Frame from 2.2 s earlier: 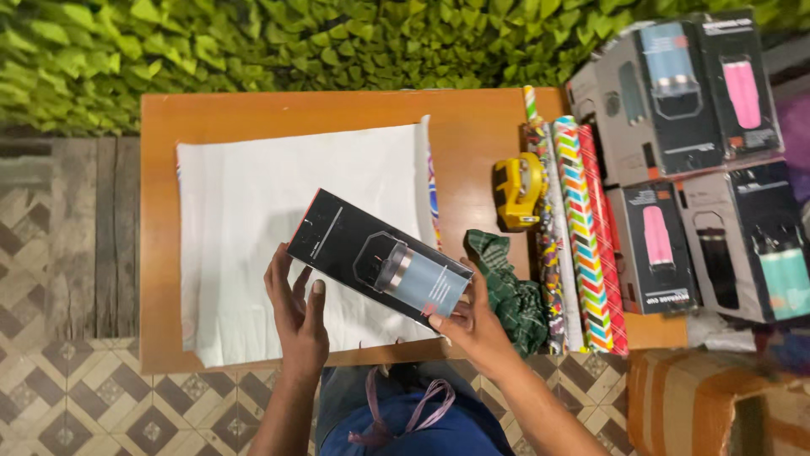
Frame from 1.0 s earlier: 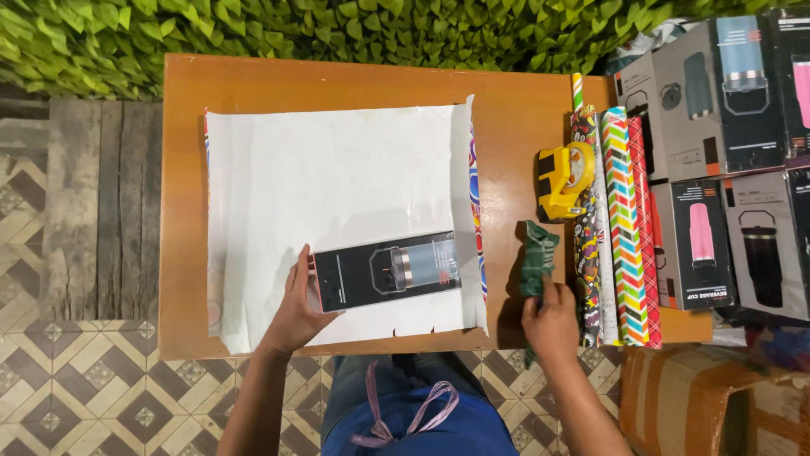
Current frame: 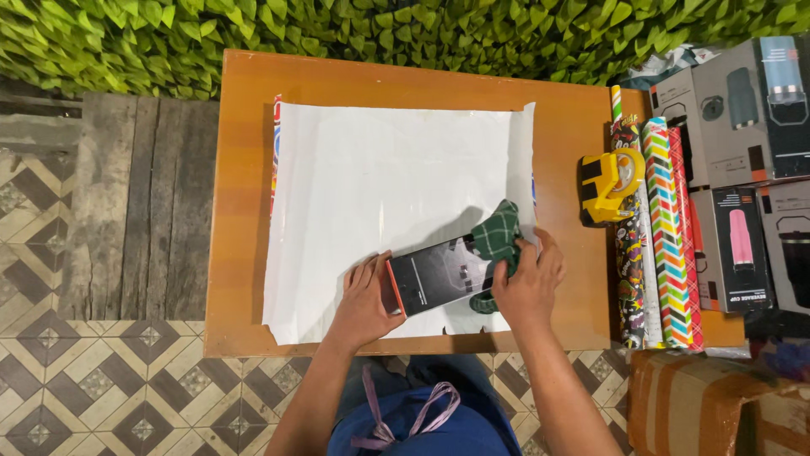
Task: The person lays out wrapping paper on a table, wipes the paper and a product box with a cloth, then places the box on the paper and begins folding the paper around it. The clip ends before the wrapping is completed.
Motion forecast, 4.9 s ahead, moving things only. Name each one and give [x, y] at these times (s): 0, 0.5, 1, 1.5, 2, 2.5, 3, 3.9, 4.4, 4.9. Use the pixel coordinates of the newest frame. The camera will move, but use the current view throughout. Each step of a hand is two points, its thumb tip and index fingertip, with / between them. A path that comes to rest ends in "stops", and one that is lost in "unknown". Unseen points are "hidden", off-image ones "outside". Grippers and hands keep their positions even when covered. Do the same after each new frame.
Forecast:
black and grey tumbler box: [447, 272] [449, 260] [436, 256] [434, 247] [430, 247] [427, 255] [427, 275] [426, 269] [427, 263] [415, 256]
green plaid cloth: [497, 243] [435, 239] [490, 255] [393, 280] [388, 274] [483, 213] [494, 253] [482, 241] [372, 283] [474, 237]
left hand: [403, 314]/[385, 252] [409, 316]/[375, 260] [383, 286]/[353, 253] [391, 308]/[361, 252] [383, 299]/[367, 258] [411, 305]/[353, 253] [375, 281]/[344, 261] [399, 314]/[356, 256] [375, 334]/[386, 292] [377, 283]/[321, 251]
right hand: [504, 260]/[518, 240] [447, 263]/[456, 248] [501, 274]/[507, 257] [395, 300]/[393, 272] [377, 294]/[380, 263] [483, 223]/[490, 199] [501, 234]/[511, 212] [484, 257]/[489, 221] [373, 329]/[348, 298] [467, 264]/[465, 231]

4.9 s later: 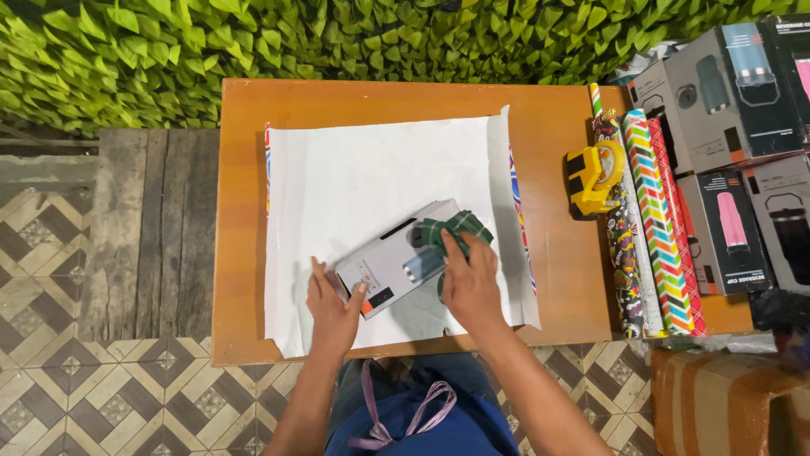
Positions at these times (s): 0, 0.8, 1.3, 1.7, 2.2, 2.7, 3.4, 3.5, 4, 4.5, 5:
black and grey tumbler box: [400, 258] [403, 254] [397, 254] [405, 268] [406, 254] [395, 263] [406, 260] [409, 273] [407, 287] stops
green plaid cloth: [453, 236] [439, 213] [443, 209] [410, 253] [366, 279] [434, 233] [471, 241] [477, 231] [459, 231] [434, 262] [434, 263]
left hand: [366, 287]/[311, 258] [380, 306]/[329, 254] [377, 307]/[319, 253] [354, 287]/[328, 266] [388, 322]/[376, 276] [385, 306]/[333, 260] [394, 309]/[334, 261] [389, 316]/[326, 266] [375, 327]/[340, 270] [386, 353]/[334, 278] [383, 325]/[328, 274]
right hand: [449, 263]/[445, 231] [429, 248]/[416, 218] [443, 235]/[430, 207] [399, 280]/[391, 248] [356, 321]/[329, 296] [406, 259]/[403, 227] [477, 228]/[478, 207] [479, 234]/[481, 210] [453, 233]/[457, 207] [393, 283]/[387, 250] [405, 290]/[393, 259]

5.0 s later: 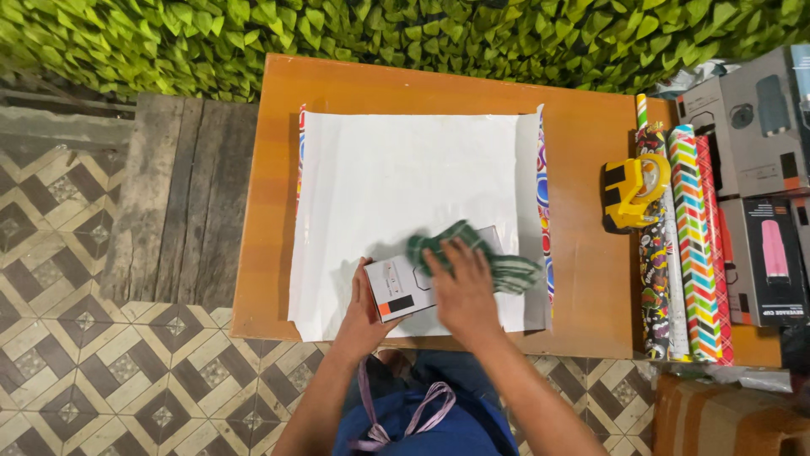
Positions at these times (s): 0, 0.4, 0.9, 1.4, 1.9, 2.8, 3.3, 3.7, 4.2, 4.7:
black and grey tumbler box: [433, 274] [443, 270] [442, 277] [441, 267] [442, 269] [426, 275] [422, 271] [453, 248] [451, 251] [436, 260]
green plaid cloth: [468, 257] [425, 280] [493, 240] [415, 278] [499, 275] [499, 289] [492, 285] [491, 245] [483, 239] [454, 251]
left hand: [408, 315]/[358, 258] [397, 315]/[382, 266] [416, 319]/[364, 261] [396, 315]/[397, 274] [415, 314]/[366, 257] [376, 286]/[368, 278] [440, 303]/[383, 234] [456, 297]/[428, 208] [442, 295]/[426, 214] [443, 296]/[437, 232]
right hand: [436, 281]/[428, 249] [397, 316]/[387, 283] [488, 263]/[488, 233] [390, 316]/[374, 285] [518, 255]/[515, 235] [541, 262]/[526, 277] [509, 288]/[518, 257] [494, 260]/[502, 231] [430, 279]/[430, 236] [428, 293]/[417, 257]

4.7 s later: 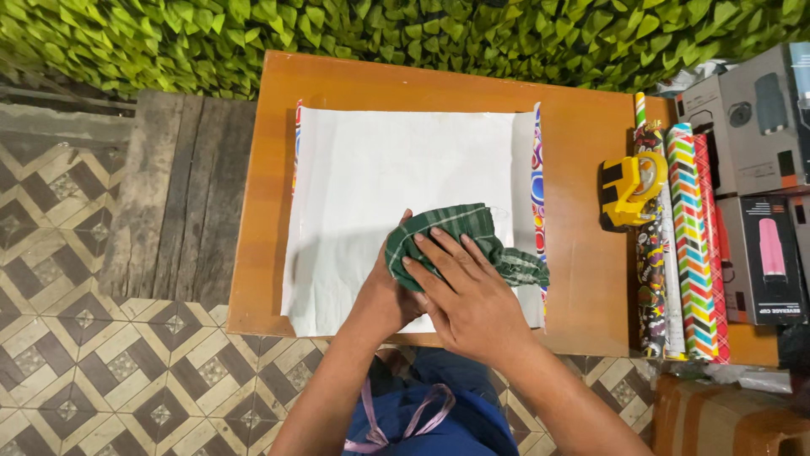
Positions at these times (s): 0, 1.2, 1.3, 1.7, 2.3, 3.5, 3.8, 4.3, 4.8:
black and grey tumbler box: [437, 256] [456, 260] [458, 254] [434, 246] [416, 263] [423, 260] [423, 259] [421, 258] [409, 265]
green plaid cloth: [456, 246] [498, 246] [500, 250] [503, 273] [469, 243] [451, 241] [486, 254] [580, 310] [777, 271]
left hand: [443, 292]/[439, 227] [471, 304]/[423, 218] [469, 303]/[424, 215] [444, 292]/[394, 227] [373, 285]/[337, 254] [377, 291]/[352, 250] [376, 292]/[352, 251] [372, 288]/[352, 253] [359, 291]/[344, 262]
right hand: [428, 288]/[418, 252] [461, 289]/[478, 246] [463, 294]/[474, 256] [538, 248]/[528, 238] [437, 258]/[443, 232] [432, 258]/[436, 232] [487, 244]/[495, 227] [593, 288]/[611, 279] [757, 278]/[777, 268]

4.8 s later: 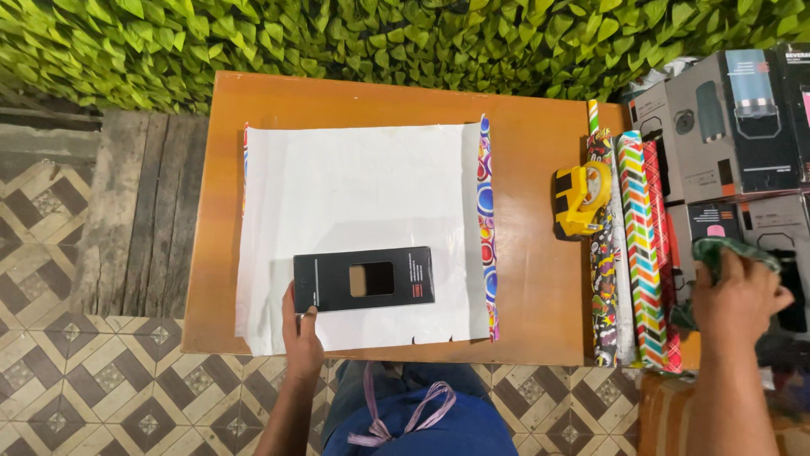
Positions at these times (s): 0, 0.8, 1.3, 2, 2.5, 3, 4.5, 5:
black and grey tumbler box: [363, 279] [379, 278] [372, 268] [393, 288] [395, 277] [443, 267] [429, 263] [424, 263]
green plaid cloth: [724, 272] [710, 290] stops
white-backed wrapping paper sheet: [366, 237] [381, 234] [382, 234] [376, 236] [401, 175] [396, 194] [377, 187] [379, 187]
left hand: [312, 308]/[296, 279] [345, 308]/[334, 243] [386, 328]/[318, 302] [393, 339]/[332, 309] [396, 330]/[333, 299] [422, 309]/[386, 254] [402, 332]/[401, 317] [399, 329]/[399, 316]
right hand: [707, 278]/[725, 268] [501, 267]/[525, 238] [510, 276]/[508, 273] [491, 296]/[493, 269] [433, 285]/[446, 243] [476, 293]/[483, 258] [475, 281]/[460, 245] [467, 283]/[455, 246]

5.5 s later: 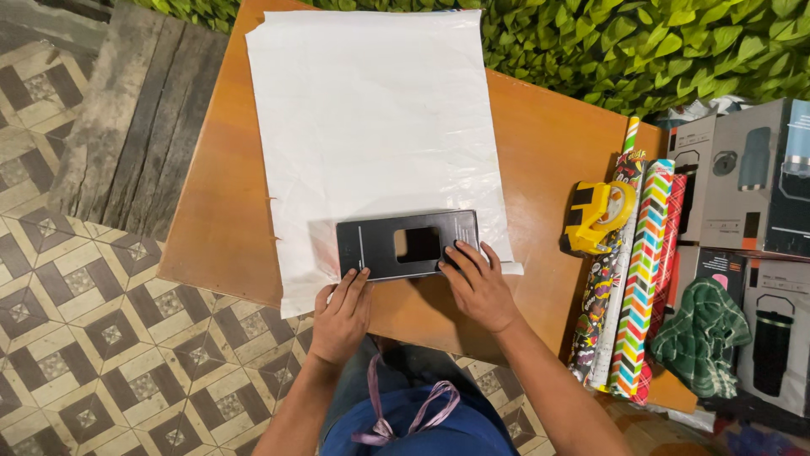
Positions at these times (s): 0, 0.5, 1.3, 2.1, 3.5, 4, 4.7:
black and grey tumbler box: [409, 244] [407, 245] [407, 243] [405, 245] [401, 234] [400, 231] [394, 234]
left hand: [365, 297]/[366, 280] [370, 291]/[370, 270] [362, 289]/[371, 263] [358, 292]/[374, 261] [348, 298]/[349, 289] [344, 295]/[344, 283] [338, 293]/[340, 277]
right hand: [454, 279]/[443, 263] [456, 275]/[442, 260] [450, 269]/[441, 251] [444, 283]/[446, 251] [442, 298]/[448, 274] [462, 280]/[456, 271] [461, 273]/[455, 266]

